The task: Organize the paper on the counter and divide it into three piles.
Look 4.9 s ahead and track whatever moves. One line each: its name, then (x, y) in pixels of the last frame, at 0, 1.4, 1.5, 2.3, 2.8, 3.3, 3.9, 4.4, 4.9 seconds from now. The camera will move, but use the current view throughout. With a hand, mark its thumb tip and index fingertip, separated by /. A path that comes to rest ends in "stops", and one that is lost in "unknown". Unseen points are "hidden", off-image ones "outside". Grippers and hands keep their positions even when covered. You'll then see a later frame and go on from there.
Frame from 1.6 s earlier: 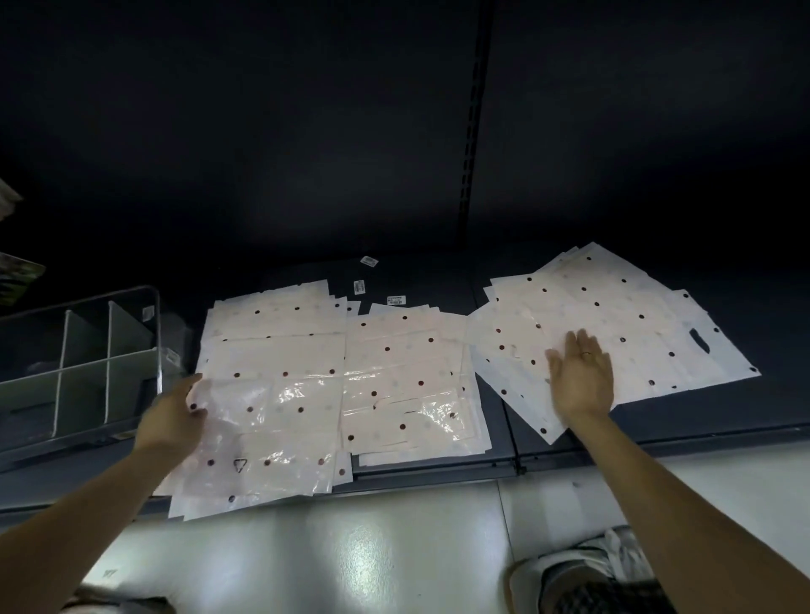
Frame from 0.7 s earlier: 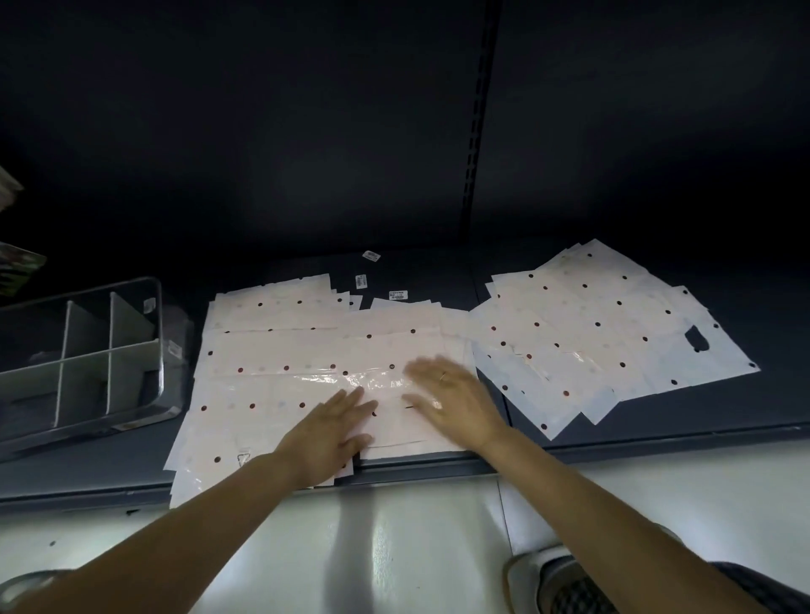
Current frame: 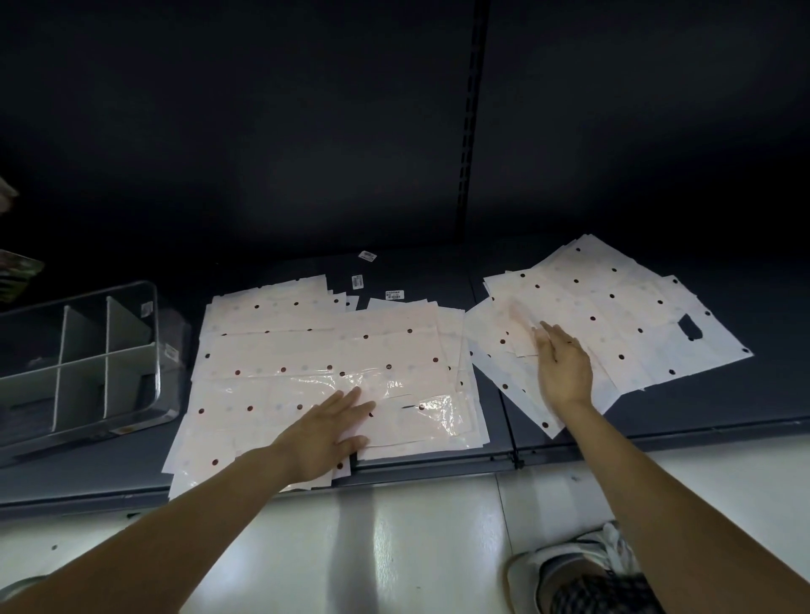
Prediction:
pink polka-dot plastic bag: (582, 332) (246, 399) stops
pink polka-dot plastic bag: hidden (567, 349) (567, 347) (357, 365) (340, 372) (396, 380) (396, 380) hidden hidden
pink polka-dot plastic bag: hidden hidden hidden (525, 315) (525, 315) (523, 319) (461, 340) (415, 405) (399, 390)
left hand: (366, 435)/(373, 395) (170, 413)/(182, 391) (189, 414)/(196, 396) (333, 350)/(346, 363) (289, 301)/(296, 279) (389, 442)/(394, 397) (374, 391)/(371, 362) (358, 428)/(372, 397) (335, 409)/(338, 381)
right hand: (544, 332)/(540, 323) (520, 353)/(532, 334) (528, 354)/(532, 334) (338, 369)/(320, 361) (386, 327)/(385, 343) (478, 340)/(499, 316) (455, 318)/(443, 318) (442, 327)/(438, 331) (527, 346)/(535, 341)

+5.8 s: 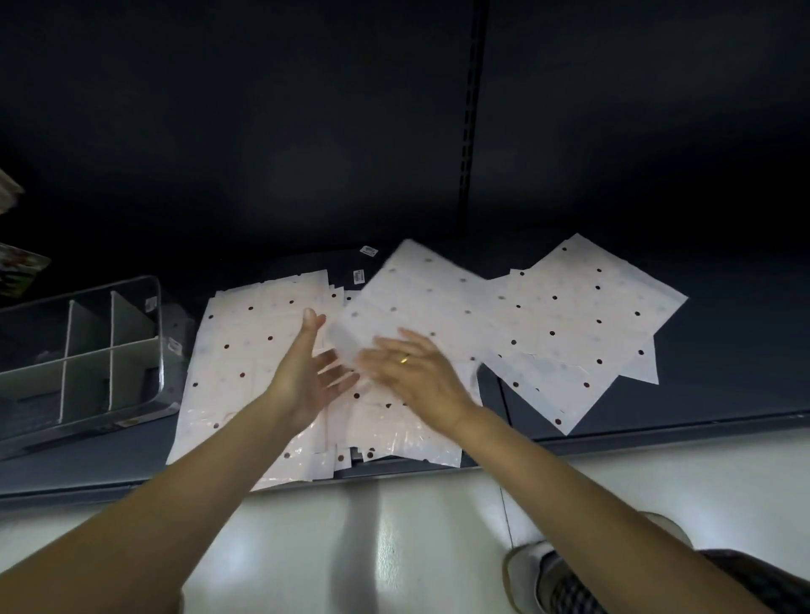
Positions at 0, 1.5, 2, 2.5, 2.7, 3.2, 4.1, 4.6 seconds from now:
pink polka-dot plastic bag: (582, 332) (382, 369) (403, 366) (390, 360) (390, 360) (390, 360) hidden hidden
pink polka-dot plastic bag: hidden (565, 325) (570, 319) (422, 293) (346, 330) (271, 389) hidden hidden
pink polka-dot plastic bag: hidden hidden hidden (568, 337) (568, 337) (567, 335) (423, 381) (394, 382)
left hand: (316, 313)/(336, 317) (342, 388)/(349, 369) (373, 390)/(386, 388) (325, 321)/(363, 343) (330, 356)/(325, 351) (223, 393)/(203, 356) (392, 407)/(375, 350) (342, 374)/(331, 336)
right hand: (376, 381)/(357, 361) (401, 357)/(395, 343) (533, 339)/(530, 338) (407, 338)/(396, 328) (350, 400)/(343, 391) (542, 337)/(554, 321) (414, 313)/(424, 319) (489, 355)/(512, 319)

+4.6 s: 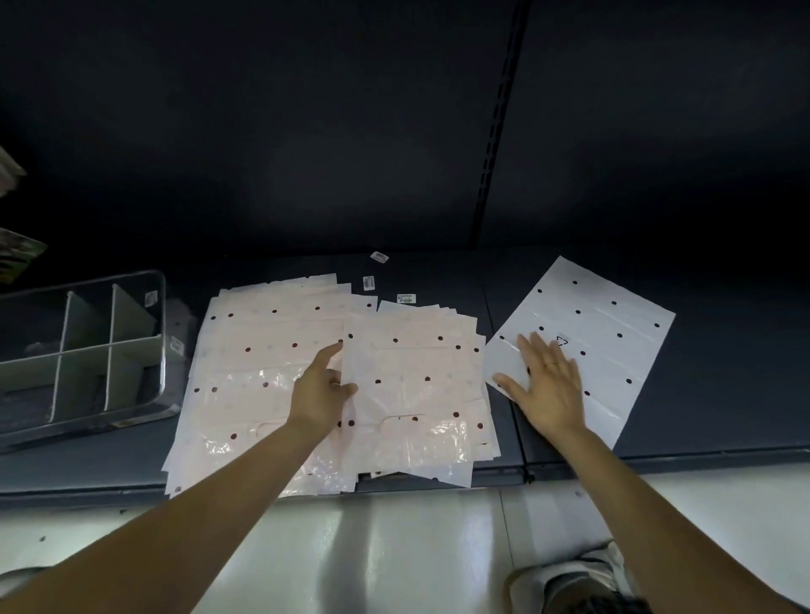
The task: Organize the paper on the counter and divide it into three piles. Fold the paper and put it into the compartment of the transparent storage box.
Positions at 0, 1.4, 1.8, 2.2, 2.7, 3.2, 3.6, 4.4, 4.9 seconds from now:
pink polka-dot plastic bag: (580, 351) (488, 346) (235, 439) (213, 447) (234, 415) (246, 400) (240, 402) (245, 411) (245, 415)
pink polka-dot plastic bag: (411, 399) (385, 392) stops
left hand: (350, 384)/(341, 344) (267, 445)/(273, 413) (222, 459)/(215, 387) (184, 475)/(199, 487) (155, 418)/(190, 435) (212, 438)/(221, 398) (245, 493)/(253, 438) (195, 486)/(204, 452) (203, 426)/(220, 402)
right hand: (500, 371)/(524, 336) (449, 329)/(445, 341) (226, 441)/(228, 452) (180, 471)/(194, 472) (308, 414)/(321, 424) (318, 376)/(330, 387) (262, 445)/(257, 411) (321, 492)/(298, 446) (291, 403)/(281, 412)

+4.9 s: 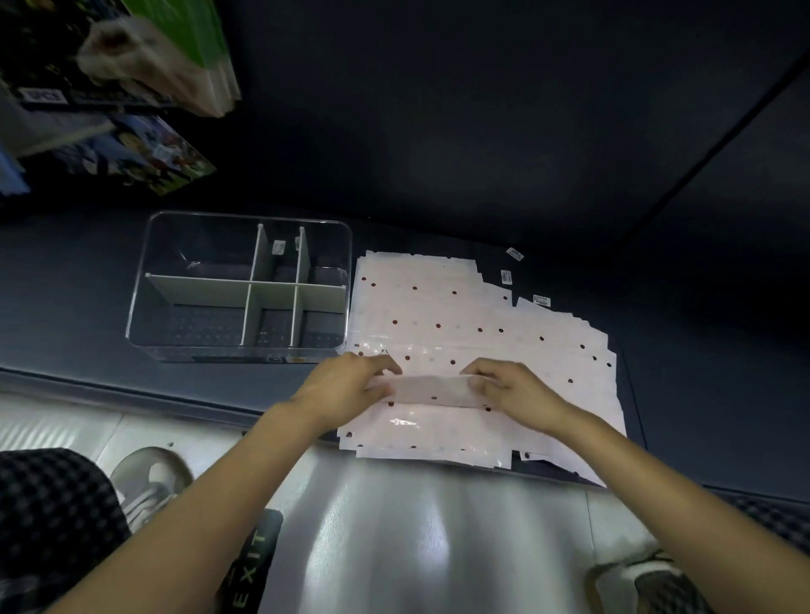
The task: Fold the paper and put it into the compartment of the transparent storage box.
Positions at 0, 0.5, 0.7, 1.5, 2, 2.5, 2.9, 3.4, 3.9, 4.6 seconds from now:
pink polka-dot plastic bag: (430, 380) (419, 378) (421, 378) (426, 385) (408, 390) (401, 388) (402, 383) (402, 390) (386, 351) (233, 259)
left hand: (390, 381)/(400, 362) (419, 430)/(421, 383) (414, 434)/(418, 388) (431, 440)/(425, 399) (400, 416)/(395, 414) (406, 442)/(408, 402) (407, 448)/(413, 391) (398, 439)/(405, 389) (355, 360)/(363, 351) (169, 262)/(176, 259)
right hand: (469, 378)/(458, 385) (459, 354)/(452, 332) (413, 401)/(403, 367) (476, 419)/(472, 416) (434, 402)/(436, 368) (418, 382)/(429, 396) (413, 395)/(431, 384) (426, 408)/(416, 402) (426, 327)/(411, 329) (232, 233)/(236, 242)

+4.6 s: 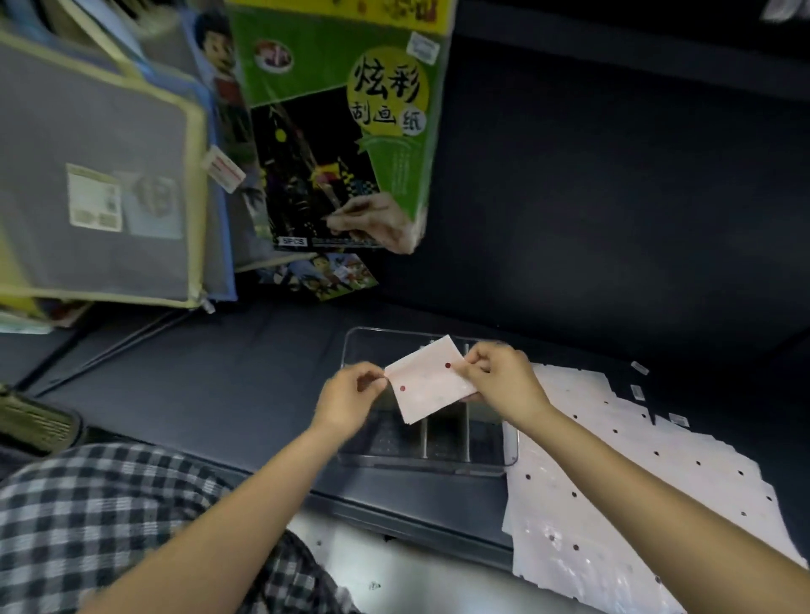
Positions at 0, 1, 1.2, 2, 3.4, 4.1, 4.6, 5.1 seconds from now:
pink polka-dot plastic bag: (429, 379) (356, 359) (356, 345) (360, 362) stops
pink polka-dot plastic bag: (589, 538) (589, 538) (589, 538) (587, 541) (596, 527) (589, 489) (614, 507) (591, 500)
left hand: (382, 380)/(386, 378) (375, 400)/(334, 356) (394, 398)/(364, 347) (532, 576)/(554, 536) (571, 559)/(570, 497) (574, 520)/(562, 473) (570, 494)/(582, 465) (599, 568)/(592, 501)
right hand: (451, 364)/(461, 374) (360, 358)/(356, 369) (398, 372)/(395, 363) outside/(622, 559) (632, 566)/(624, 527) (645, 557)/(620, 505) (646, 505)/(650, 522) (628, 491)/(635, 504)

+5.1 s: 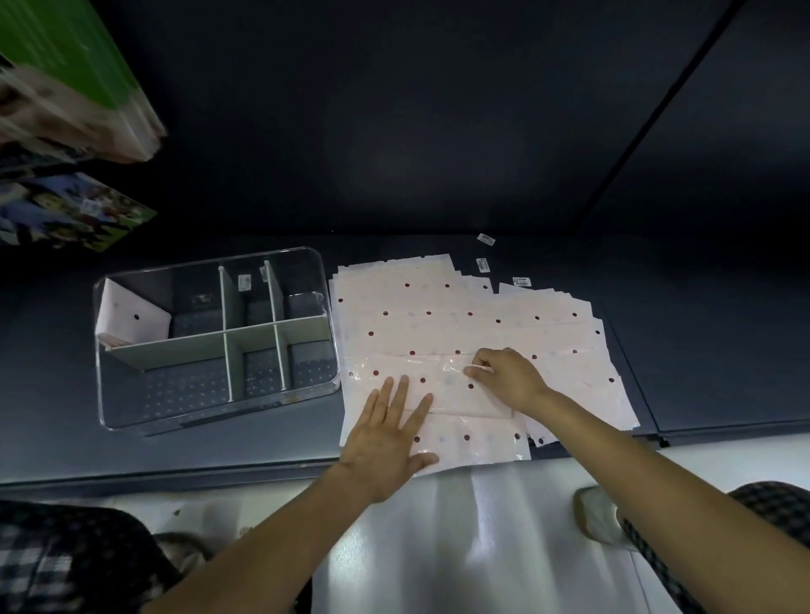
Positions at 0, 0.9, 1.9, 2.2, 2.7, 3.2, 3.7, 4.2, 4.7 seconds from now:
pink polka-dot plastic bag: (430, 386) (431, 388) (440, 394) (438, 396) (435, 401) (435, 396) (445, 391) (297, 346) (104, 295)
left hand: (435, 448)/(428, 387) (441, 447)/(432, 394) (415, 405)/(415, 412) (440, 430)/(436, 388) (462, 480)/(464, 419) (462, 480)/(455, 415) (447, 444)/(432, 400) (282, 348)/(286, 348) (124, 337)/(123, 311)
right hand: (466, 366)/(476, 375) (538, 453)/(505, 416) (461, 402)/(486, 419) (458, 396)/(483, 410) (429, 374)/(417, 376) (445, 372)/(444, 370) (489, 469)/(466, 429) (361, 324)/(349, 324) (160, 286)/(169, 290)

